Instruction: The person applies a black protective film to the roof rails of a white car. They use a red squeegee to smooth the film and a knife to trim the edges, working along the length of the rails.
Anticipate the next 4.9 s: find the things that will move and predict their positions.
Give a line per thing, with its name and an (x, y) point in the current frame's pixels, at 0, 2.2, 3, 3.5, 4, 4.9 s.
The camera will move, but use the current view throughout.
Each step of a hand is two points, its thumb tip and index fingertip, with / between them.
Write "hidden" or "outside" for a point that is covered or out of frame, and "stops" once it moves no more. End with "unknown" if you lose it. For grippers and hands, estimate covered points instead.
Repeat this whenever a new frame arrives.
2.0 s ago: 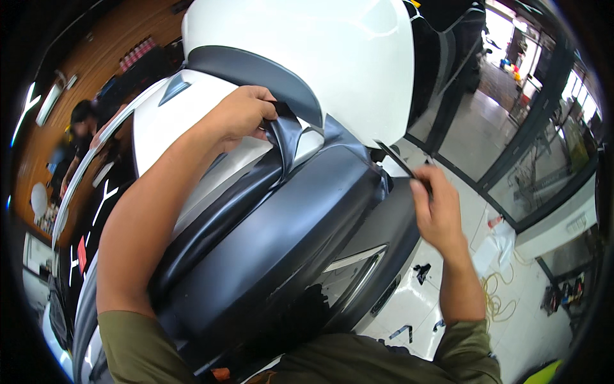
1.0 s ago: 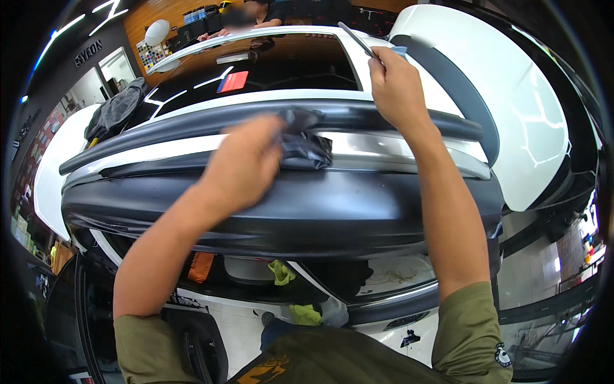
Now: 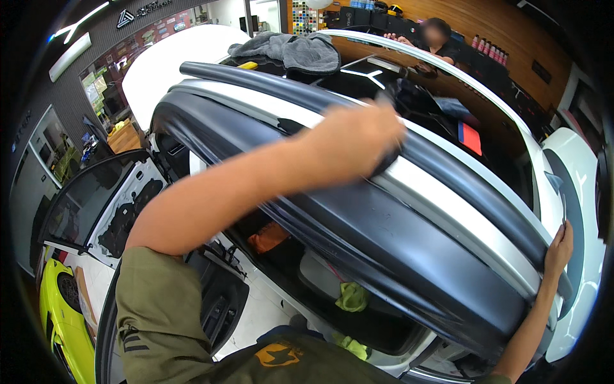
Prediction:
slim silver utility knife: (564, 220) (383, 100) (255, 59) (191, 87) (190, 86) outside
long black film offcut: (395, 120) (300, 38) (246, 66) (249, 66) (249, 69) (431, 94)
left hand: (383, 144)/(389, 138) outside (185, 83)/(185, 83) (202, 78)/(204, 77) (202, 78)/(206, 76) (249, 59)/(258, 47)
right hand: (563, 225)/(567, 219) (393, 108)/(392, 110) (268, 68)/(259, 60) (208, 94)/(207, 90) (208, 93)/(206, 88) outside

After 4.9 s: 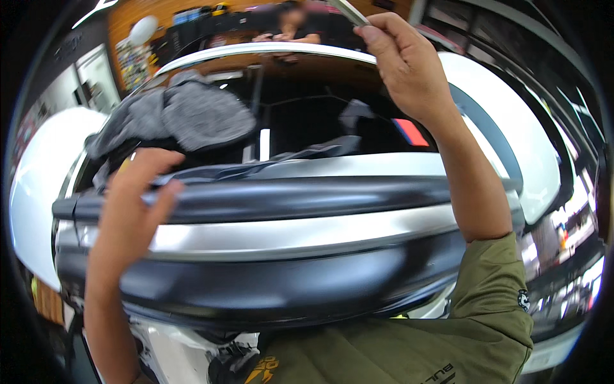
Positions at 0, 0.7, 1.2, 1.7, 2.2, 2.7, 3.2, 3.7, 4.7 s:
slim silver utility knife: (351, 12) (495, 145) (517, 151) (539, 269) hidden hidden hidden (536, 290) (339, 370)
red squeegee with blue felt edge: (411, 132) (407, 128) (410, 130) (414, 121) (418, 112) (517, 258) (503, 209) (495, 207) (388, 216)
left hand: (174, 186)/(173, 157) (428, 149)/(406, 131) (420, 144)/(414, 131) (382, 125)/(377, 118) (425, 107)/(426, 96) (514, 266)/(523, 259) (538, 311)/(540, 302) (539, 322)/(547, 314) (344, 378)/(343, 370)
right hand: (368, 33)/(363, 28) (492, 156)/(492, 152) (510, 161)/(512, 154) (541, 269)/(542, 262) unknown

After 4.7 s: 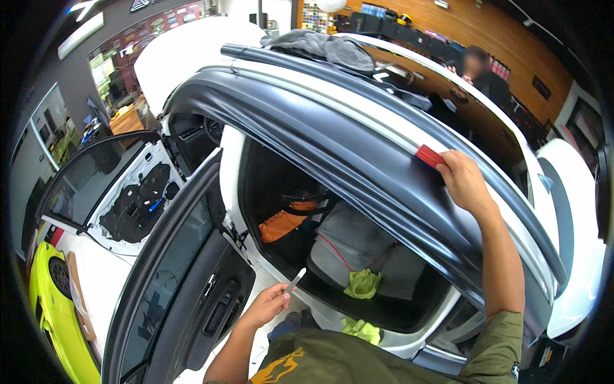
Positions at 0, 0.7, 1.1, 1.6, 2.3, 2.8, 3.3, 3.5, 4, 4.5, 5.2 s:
slim silver utility knife: (295, 281) (240, 288) hidden hidden (365, 300) (355, 326) (331, 299) (288, 287) (335, 286) (420, 321) (472, 316)
red squeegee with blue felt edge: (430, 156) (322, 88) (282, 68) (306, 77) (530, 263) (551, 303) (525, 263) (496, 267) (407, 309) (275, 284) (275, 284)
left hand: (290, 295)/(296, 290) (243, 291)/(242, 298) (233, 299)/(235, 301) (243, 300)/(244, 301) (348, 302)/(343, 303) (345, 333)/(338, 334) (331, 310)/(328, 312) (299, 296)/(299, 301) (342, 288)/(347, 297) (424, 312)/(436, 306) (448, 272)/(451, 271)
right hand: (441, 167)/(441, 164) (316, 90)/(322, 90) (266, 70)/(266, 64) (295, 76)/(291, 71) (536, 277)/(536, 270) (547, 312)/(549, 303) (523, 280)/(525, 272) (498, 284)/(501, 277) (427, 328)/(429, 321) outside/(469, 362) (460, 325)/(461, 318)

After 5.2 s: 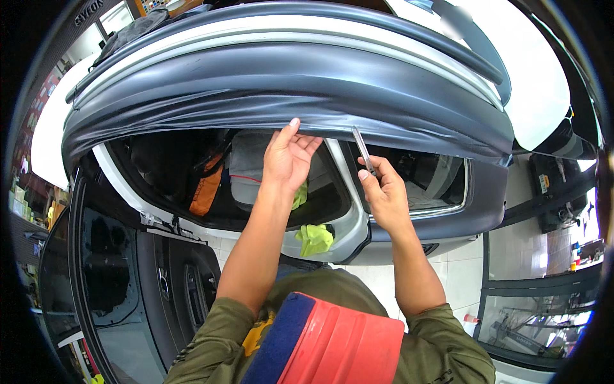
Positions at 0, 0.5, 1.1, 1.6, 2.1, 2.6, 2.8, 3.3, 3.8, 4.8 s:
slim silver utility knife: (364, 154) (386, 137) (227, 110) (110, 113) (90, 136) (89, 140) (90, 141) (105, 137) (130, 130) (193, 124)
narrow black film strip: hidden hidden hidden hidden hidden hidden hidden (121, 137) (133, 137) (146, 145)
left hand: (297, 123)/(302, 120) (272, 116)/(282, 111) (143, 123)/(151, 112) (111, 139)/(113, 136) (106, 141)/(107, 140) (103, 143)/(107, 145) (105, 143)/(107, 143) (105, 147)/(107, 143) (97, 145)/(102, 139) (149, 136)/(151, 139)
right hand: (362, 172)/(361, 164) (383, 163)/(379, 151) (232, 129)/(239, 127) (117, 117)/(118, 112) (97, 136)/(97, 131) (97, 142)/(97, 135) (99, 142)/(99, 135) (117, 138)/(112, 128) (146, 138)/(136, 124) (217, 144)/(199, 121)

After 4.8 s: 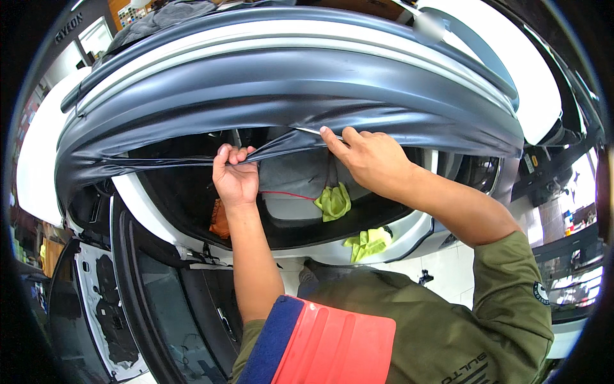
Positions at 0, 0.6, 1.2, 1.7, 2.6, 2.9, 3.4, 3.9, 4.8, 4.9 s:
slim silver utility knife: (316, 132) (395, 135) (437, 140) (443, 158) (386, 198) (461, 188) (458, 200) (432, 218) (397, 242) (396, 242)
narrow black film strip: (216, 160) (287, 155) (327, 158) (333, 172) hidden hidden hidden hidden hidden hidden
left hand: (220, 148)/(224, 152) (317, 138)/(321, 142) (360, 143)/(365, 146) (356, 156)/(363, 160) (289, 262)/(283, 264) (431, 154)/(426, 150) (441, 124)/(442, 133) (413, 112)/(414, 111) (444, 102)/(453, 109) (444, 102)/(454, 110)
right hand: (353, 157)/(327, 130) (422, 160)/(408, 134) (456, 164)/(447, 140) (452, 183)/(451, 162) (395, 210)/(393, 198) (460, 201)/(458, 192) (461, 212)/(457, 207) (435, 228)/(431, 223) (399, 252)/(397, 247) (399, 252)/(397, 247)

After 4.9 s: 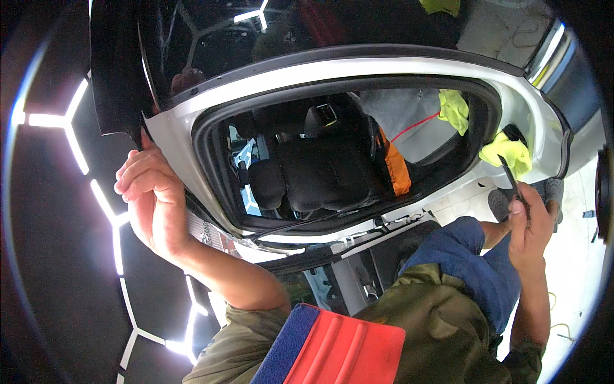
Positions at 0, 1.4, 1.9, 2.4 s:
slim silver utility knife: (511, 179) (183, 104) (188, 95) (191, 54)
left hand: (131, 153)/(123, 169) (194, 96)/(211, 85) (184, 95)/(197, 79) (175, 78)/(194, 73)
right hand: (517, 205)/(517, 190) (213, 130)/(174, 102) (215, 126)/(183, 91) (221, 96)/(203, 49)

